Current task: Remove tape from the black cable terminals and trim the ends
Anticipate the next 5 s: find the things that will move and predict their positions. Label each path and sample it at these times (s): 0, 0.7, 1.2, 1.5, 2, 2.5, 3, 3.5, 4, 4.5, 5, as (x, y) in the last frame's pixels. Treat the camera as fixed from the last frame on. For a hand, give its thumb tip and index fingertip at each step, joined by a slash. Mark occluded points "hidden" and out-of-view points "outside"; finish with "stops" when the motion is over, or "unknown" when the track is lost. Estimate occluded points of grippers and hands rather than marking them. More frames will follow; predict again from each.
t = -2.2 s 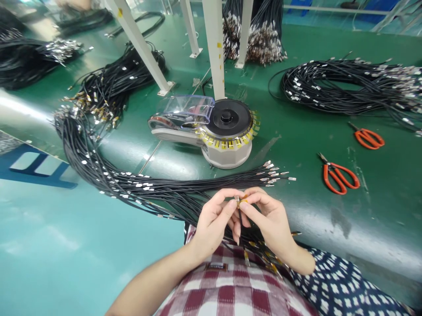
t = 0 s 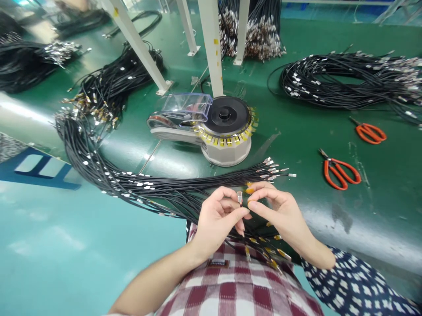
black cable with metal connector: (240, 200) (243, 202) (243, 203) (243, 203) (243, 205) (242, 202) (244, 202) (240, 206) (236, 201) (270, 227) (269, 227)
left hand: (253, 206)/(238, 202) (253, 209)/(246, 195) (253, 209)/(245, 195) (253, 209)/(245, 195) (240, 198)/(243, 193) (247, 209)/(237, 211) (249, 207)/(242, 209) (250, 213)/(246, 217) (242, 208)/(242, 216) (267, 231)/(270, 231) (251, 198)/(262, 185)
right hand: (248, 203)/(251, 204) (246, 203)/(250, 206) (245, 202)/(250, 206) (245, 202)/(249, 207) (245, 202)/(248, 206) (245, 200)/(246, 205) (245, 200)/(246, 204) (239, 206)/(240, 203) (249, 188)/(249, 191) (278, 183)/(278, 181) (276, 188)/(272, 189)

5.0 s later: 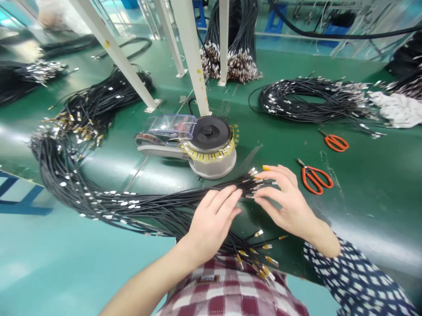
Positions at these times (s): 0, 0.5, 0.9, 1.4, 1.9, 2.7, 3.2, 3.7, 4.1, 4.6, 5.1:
black cable with metal connector: (248, 197) (221, 211) (220, 212) (220, 213) (220, 212) (221, 210) (222, 214) (222, 215) (224, 219) (223, 215) (221, 212)
left hand: (235, 208)/(244, 195) (228, 213)/(223, 215) (227, 216)/(223, 205) (226, 218)/(222, 206) (226, 217)/(223, 205) (226, 216)/(222, 204) (228, 218)/(220, 222) (229, 217)/(226, 223) (232, 224)/(225, 227) (229, 222)/(230, 229) (224, 219)/(225, 227)
right hand: (257, 197)/(254, 198) (237, 207)/(243, 203) (225, 211)/(236, 210) (224, 213)/(236, 212) (224, 211)/(236, 212) (228, 209)/(234, 209) (225, 211)/(235, 205) (224, 212)/(239, 203) (225, 215)/(237, 203) (223, 213)/(232, 203) (228, 204)/(235, 203)

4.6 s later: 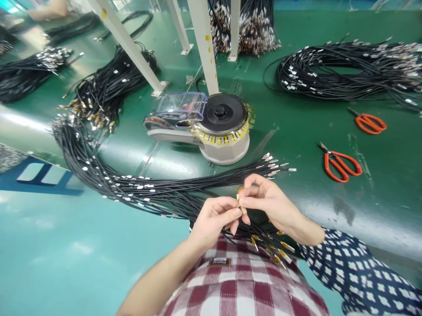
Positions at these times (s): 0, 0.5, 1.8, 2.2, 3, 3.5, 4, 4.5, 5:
black cable with metal connector: (238, 201) (236, 198) (269, 223) (269, 223) hidden hidden hidden hidden hidden
black cable with metal connector: hidden hidden (258, 175) (253, 186) (233, 194) (235, 192) (234, 193) (234, 194) (236, 196)
left hand: (245, 208)/(246, 215) (239, 205)/(240, 213) (229, 179)/(231, 185) (226, 198)/(230, 204) (242, 200)/(234, 201) (242, 202)/(234, 189) (242, 204)/(234, 190) (239, 198)/(235, 191) (235, 196)/(236, 192)
right hand: (240, 200)/(248, 189) (244, 190)/(251, 189) (297, 172)/(297, 167) (290, 173)/(284, 177) (250, 190)/(257, 183) (242, 194)/(253, 188) (240, 195)/(251, 189) (240, 194)/(250, 192) (254, 188)/(251, 186)

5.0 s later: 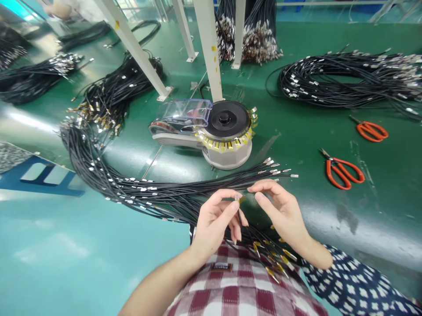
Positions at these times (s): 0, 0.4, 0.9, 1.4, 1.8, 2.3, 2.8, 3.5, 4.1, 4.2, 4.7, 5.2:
black cable with metal connector: (238, 202) (241, 204) (242, 204) (245, 202) (240, 201) (242, 202) (242, 202) (241, 206) (242, 204) (242, 205) (244, 209) (242, 209)
left hand: (237, 202)/(239, 197) (242, 205)/(243, 200) (242, 204)/(243, 199) (247, 210)/(242, 192) (245, 208)/(240, 189) (244, 209)/(241, 194) (244, 210)/(241, 195) (238, 202)/(240, 196) (248, 210)/(240, 214) (248, 209)/(240, 215) (252, 217)/(242, 212) (248, 215)/(245, 221)
right hand: (256, 193)/(254, 191) (245, 201)/(249, 207) (252, 196)/(247, 203) (250, 202)/(252, 209) (251, 204)/(252, 209) (245, 204)/(248, 209) (244, 204)/(247, 209) (245, 204)/(246, 209) (246, 203)/(246, 210) (246, 203)/(246, 210) (248, 208)/(250, 212) (241, 208)/(243, 211)

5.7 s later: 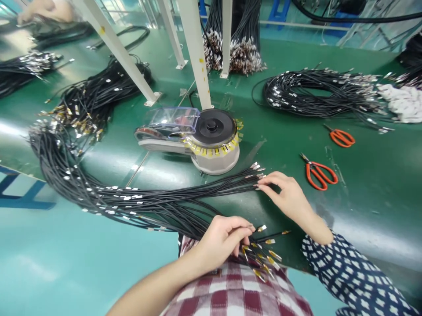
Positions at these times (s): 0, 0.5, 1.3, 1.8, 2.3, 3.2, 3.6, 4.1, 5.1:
black cable with metal connector: (249, 188) (253, 213) (225, 201) (234, 218) (254, 227) (245, 232) (242, 234) stops
large orange-handled scissors: (318, 173) (318, 173) (318, 173) (318, 173) (308, 193) (286, 238) (284, 241) stops
left hand: (251, 226)/(254, 236) (249, 218)/(254, 205) (230, 204)/(227, 195) (236, 215)/(240, 214) (253, 225)/(257, 228) (240, 238)/(245, 232) (237, 238)/(245, 234) stops
right hand: (260, 186)/(258, 186) (260, 205)/(261, 213) (233, 200)/(229, 204) (282, 177)/(279, 178) unknown

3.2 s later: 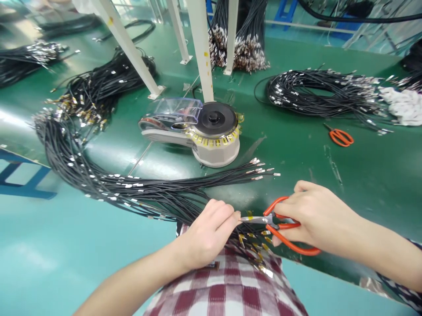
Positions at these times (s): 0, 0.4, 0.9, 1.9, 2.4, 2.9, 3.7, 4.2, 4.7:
black cable with metal connector: (241, 219) (239, 221) (240, 222) (240, 224) (240, 224) (240, 212) (227, 203) stops
large orange-handled scissors: (280, 225) (279, 228) (278, 229) (278, 230) (274, 229) (316, 169) (321, 159) stops
piece of yellow tape: hidden hidden hidden hidden hidden hidden (241, 117) (242, 103) (244, 105)
left hand: (237, 225)/(242, 219) (234, 225)/(241, 222) (234, 226)/(241, 222) (232, 227)/(242, 222) (234, 228)/(242, 222) (233, 212)/(242, 208) (232, 205)/(226, 213) stops
right hand: (271, 222)/(296, 225) (267, 232)/(292, 232) (263, 232)/(290, 233) (267, 232)/(291, 232) (268, 221)/(286, 230) (306, 168)/(323, 168) (238, 106)/(238, 119) (243, 103)/(243, 107) (244, 113)/(245, 107)

